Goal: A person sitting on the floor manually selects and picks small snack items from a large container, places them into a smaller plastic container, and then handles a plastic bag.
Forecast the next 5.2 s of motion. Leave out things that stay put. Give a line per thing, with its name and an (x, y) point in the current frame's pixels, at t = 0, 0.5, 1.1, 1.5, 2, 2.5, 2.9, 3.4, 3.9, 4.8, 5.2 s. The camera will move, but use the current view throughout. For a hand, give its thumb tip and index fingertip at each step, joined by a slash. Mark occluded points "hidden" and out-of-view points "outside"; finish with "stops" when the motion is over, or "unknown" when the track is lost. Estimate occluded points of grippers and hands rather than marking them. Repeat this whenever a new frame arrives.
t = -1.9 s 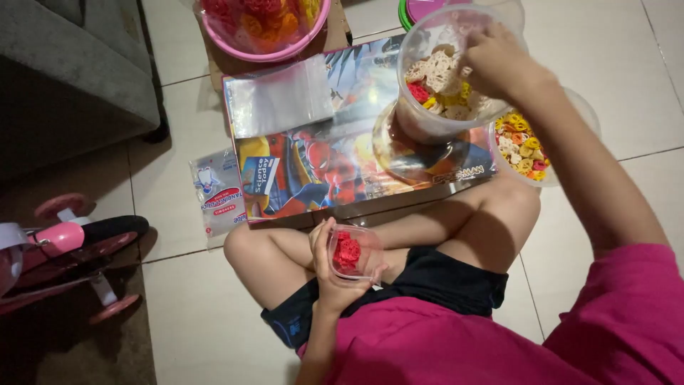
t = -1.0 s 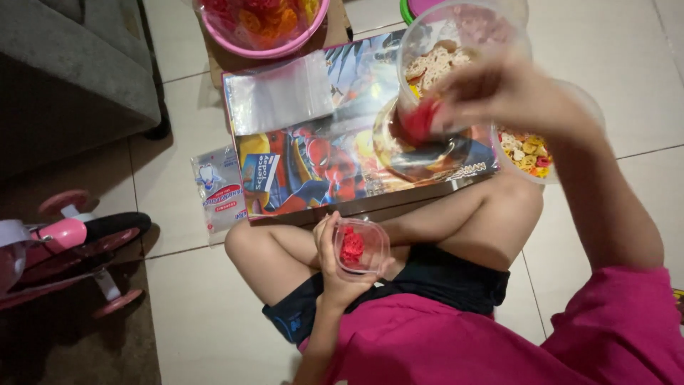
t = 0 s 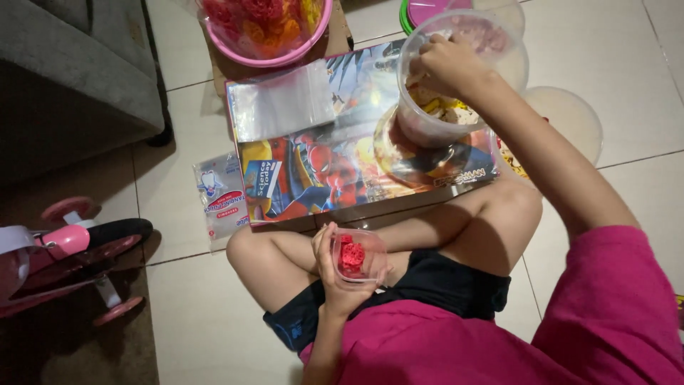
small clear plastic zip bag: (358, 257) (359, 255) (363, 255) (357, 257) (359, 256) (355, 256) (356, 253) (356, 256) (335, 258) (351, 262) (337, 259)
red lattice cracker: hidden (416, 80) (421, 101) (356, 257) hidden hidden hidden hidden hidden hidden hidden
red lattice cracker: hidden hidden hidden hidden hidden hidden (437, 111) (355, 260) hidden hidden hidden
left hand: (389, 268)/(330, 226) (389, 266)/(332, 224) (390, 263)/(333, 226) (399, 269)/(339, 228) (388, 262)/(329, 230) (385, 263)/(325, 229) (387, 262)/(327, 227) (399, 265)/(335, 228) (369, 266)/(307, 232) (393, 264)/(322, 234) (358, 268)/(291, 236)
right hand: (418, 80)/(416, 72) (420, 90)/(409, 75) (429, 98)/(423, 77) (357, 267)/(353, 248) (437, 103)/(441, 104) (434, 114)/(434, 108) (462, 105)/(456, 100) (366, 257)/(367, 239) (450, 117)/(438, 104) (389, 278)/(367, 255) (400, 173)/(391, 142)

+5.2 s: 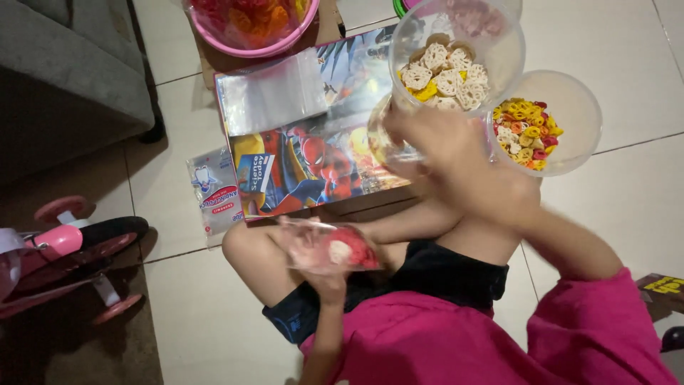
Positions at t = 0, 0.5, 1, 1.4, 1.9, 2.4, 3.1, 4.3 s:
small clear plastic zip bag: (331, 248) (345, 241) (359, 238) (339, 235) (345, 237) (355, 230) (350, 240) (352, 231)
white lattice cracker: (340, 252) (346, 240) (353, 234) hidden hidden hidden hidden hidden
white lattice cracker: hidden hidden hidden hidden hidden (383, 156) (349, 231) hidden
left hand: (353, 257)/(285, 226) (381, 252)/(317, 212) (391, 234)/(325, 208) (333, 239)/(300, 208) (379, 247)/(312, 207) (391, 234)/(322, 205) (384, 249)/(317, 214) (392, 231)/(319, 201)
right hand: (394, 159)/(383, 126) (425, 71)/(417, 52) (414, 227)/(372, 188) (394, 222)/(343, 162) (441, 41)/(440, 37) (404, 168)/(382, 139) (458, 61)/(443, 41) (366, 220)/(353, 204)

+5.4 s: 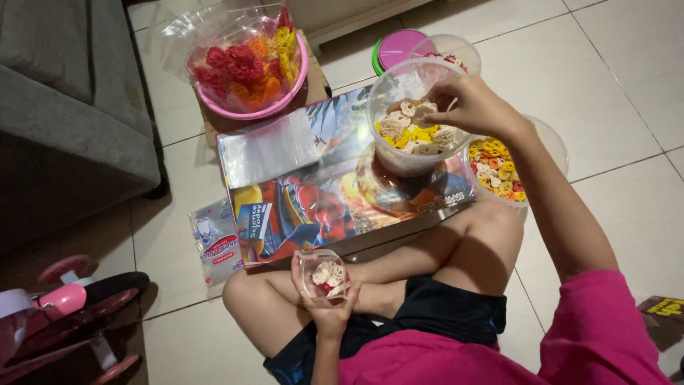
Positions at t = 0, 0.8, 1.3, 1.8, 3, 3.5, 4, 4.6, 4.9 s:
small clear plastic zip bag: (324, 277) (336, 280) (334, 279) (337, 273) (332, 273) (340, 271) (346, 273) (305, 287) (344, 286)
white lattice cracker: hidden hidden hidden hidden (398, 121) (380, 145) (343, 267) hidden hidden
left hand: (357, 285)/(298, 256) (378, 285)/(315, 256) (376, 285)/(315, 256) (368, 279)/(309, 254) (365, 279)/(305, 254) (371, 275)/(306, 249) (383, 286)/(324, 251) (322, 283)/(274, 273) (375, 302)/(316, 258)
right hand: (427, 124)/(432, 112) (351, 277)/(340, 259) (347, 291)/(340, 280) (346, 167)/(351, 155) (409, 118)/(404, 109) (390, 144)/(383, 135) (364, 274)/(365, 263) (386, 176)/(382, 165) (405, 135)/(397, 120)

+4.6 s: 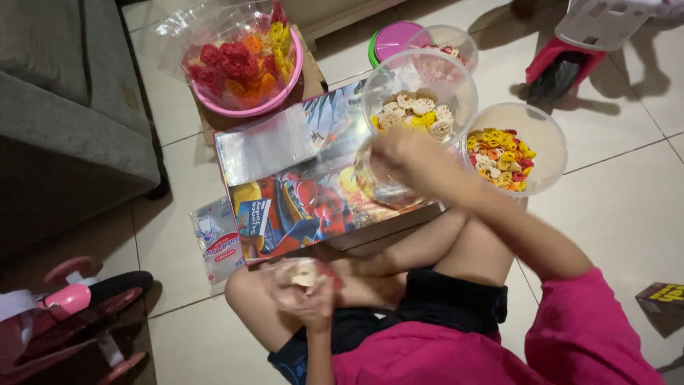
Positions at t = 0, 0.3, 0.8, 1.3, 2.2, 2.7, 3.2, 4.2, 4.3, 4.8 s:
small clear plastic zip bag: (302, 281) (340, 279) (341, 273) (339, 270) (339, 246) (318, 258) (326, 245) (331, 243) (329, 242) (330, 248)
white lattice cracker: hidden (391, 111) (376, 131) hidden hidden hidden hidden hidden hidden hidden
left hand: (319, 276)/(270, 268) (372, 294)/(311, 251) (373, 276)/(307, 248) (387, 270)/(310, 249) (370, 267)/(341, 236) (351, 277)/(309, 228) (342, 258)/(320, 231) (326, 237)/(328, 236) (324, 238)/(326, 237) (322, 233)/(317, 233)
right hand: (379, 167)/(374, 156) (399, 126)/(391, 111) (391, 128)/(394, 121) (329, 270)/(331, 255) (351, 254)/(353, 254) (349, 262)/(315, 216) (345, 268)/(336, 232) (348, 242)/(347, 222) (350, 240)/(347, 222) (348, 266)/(334, 224)

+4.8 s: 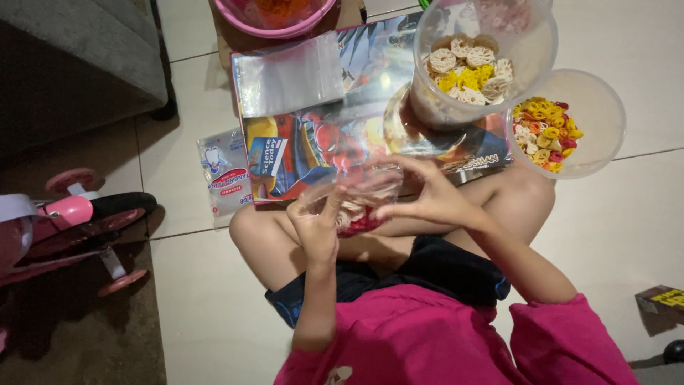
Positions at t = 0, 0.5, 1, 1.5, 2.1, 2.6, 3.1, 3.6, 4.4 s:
small clear plastic zip bag: (356, 203) (356, 184) (367, 207) (369, 217) (367, 213) (369, 215) (371, 216) (363, 212) (369, 204)
left hand: (349, 186)/(344, 186) (395, 237)/(303, 173) (407, 216)/(333, 187) (398, 221)/(350, 203) (396, 221)/(348, 200) (400, 208)/(346, 196) (400, 211)/(355, 195) (395, 213)/(354, 195) (373, 207)/(349, 186)
right hand: (372, 225)/(365, 178) (366, 207)/(391, 156) (406, 231)/(391, 189) (403, 207)/(407, 193) (393, 210)/(388, 190) (397, 211)/(352, 196) (382, 208)/(379, 194) (372, 215)/(366, 205) (384, 234)/(370, 185)

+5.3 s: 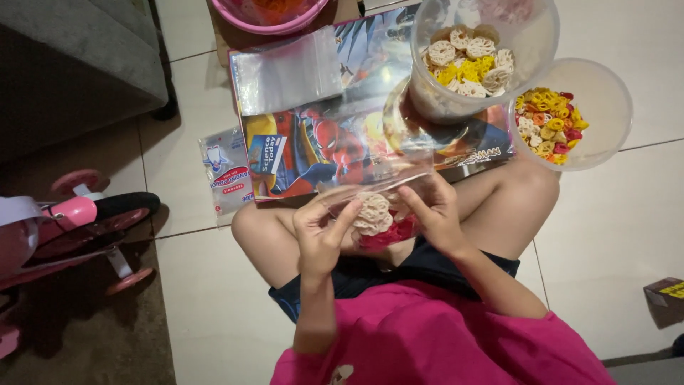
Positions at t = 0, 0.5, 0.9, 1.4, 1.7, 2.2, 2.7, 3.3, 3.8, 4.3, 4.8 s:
small clear plastic zip bag: (377, 209) (365, 199) (365, 185) (378, 198) (379, 198) (376, 198) (375, 203) (368, 214) (368, 219) (374, 219) (377, 224)
left hand: (362, 203)/(362, 195) (358, 197)/(351, 193) (371, 209)/(355, 162) (373, 221)/(362, 168) (372, 218)/(367, 166) (368, 215)/(367, 164) (372, 222)/(366, 172) (353, 203)/(352, 194) (368, 201)/(364, 202) (377, 210)/(369, 206) (375, 223)/(364, 217)
right hand: (400, 192)/(398, 184) (392, 194)/(402, 165) (395, 189)/(397, 166) (411, 221)/(414, 181) (400, 226)/(376, 176) (401, 228)/(370, 189) (400, 218)/(378, 197) (385, 195)/(387, 176) (386, 209)/(388, 196) (396, 200)/(399, 199) (410, 208)/(411, 205)

